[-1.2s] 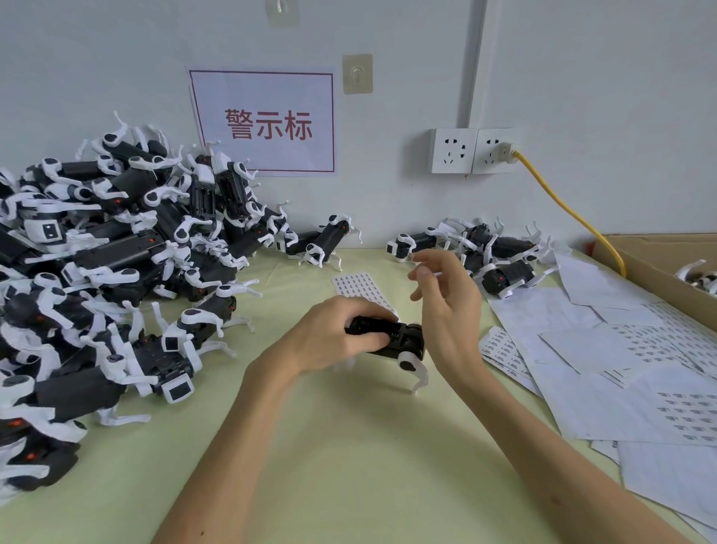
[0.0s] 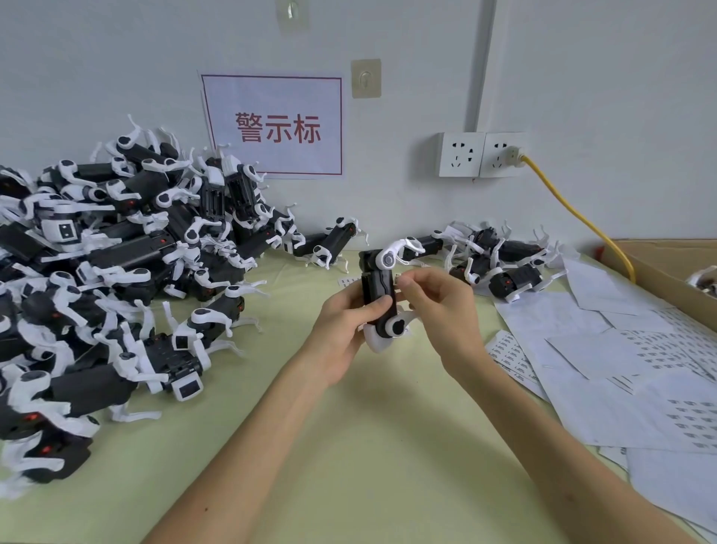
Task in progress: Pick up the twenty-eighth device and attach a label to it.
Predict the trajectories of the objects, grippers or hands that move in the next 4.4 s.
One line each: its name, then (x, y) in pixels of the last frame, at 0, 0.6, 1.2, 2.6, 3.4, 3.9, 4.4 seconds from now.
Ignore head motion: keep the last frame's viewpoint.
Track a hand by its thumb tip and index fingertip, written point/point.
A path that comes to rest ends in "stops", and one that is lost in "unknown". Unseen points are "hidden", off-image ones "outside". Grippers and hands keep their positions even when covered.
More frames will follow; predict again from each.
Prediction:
left hand: (391, 301)/(393, 287) (395, 307)/(384, 288) (400, 309)/(382, 291) (404, 309)/(379, 285) (396, 302)/(383, 292) (391, 303)/(400, 297) (395, 297)/(401, 305)
right hand: (400, 277)/(396, 283) (400, 279)/(397, 286) (400, 283)/(399, 289) (400, 285)/(400, 294) (397, 285)/(399, 296) (398, 284)/(399, 301) (394, 285)/(405, 308)

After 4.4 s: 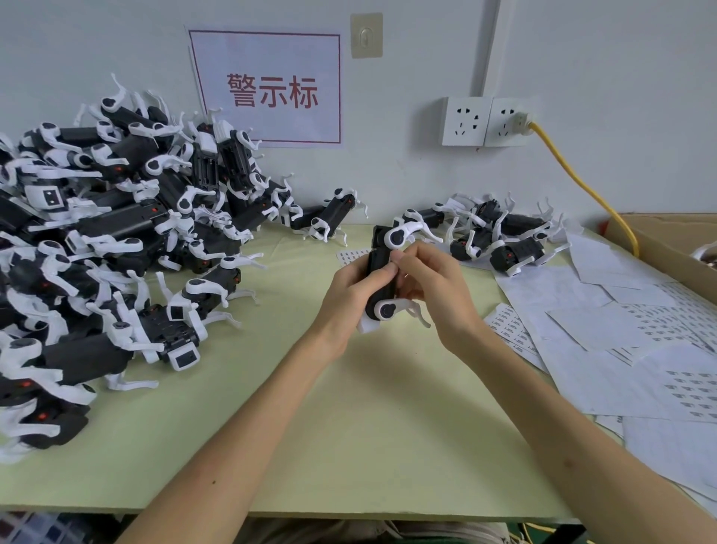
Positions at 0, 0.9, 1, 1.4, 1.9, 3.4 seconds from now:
black and white robot dog toy: (382, 275) (378, 279) (378, 278) (379, 277) (380, 277) (363, 278)
left hand: (395, 267)/(401, 276) (384, 260)/(397, 276) (385, 264)/(396, 278) (401, 290)/(399, 274) (381, 263)/(404, 266) (369, 264)/(389, 278)
right hand: (394, 255)/(405, 278) (393, 263)/(392, 280) (397, 257)/(395, 278) (388, 258)/(398, 278) (390, 259)/(398, 270) (416, 261)/(410, 214)

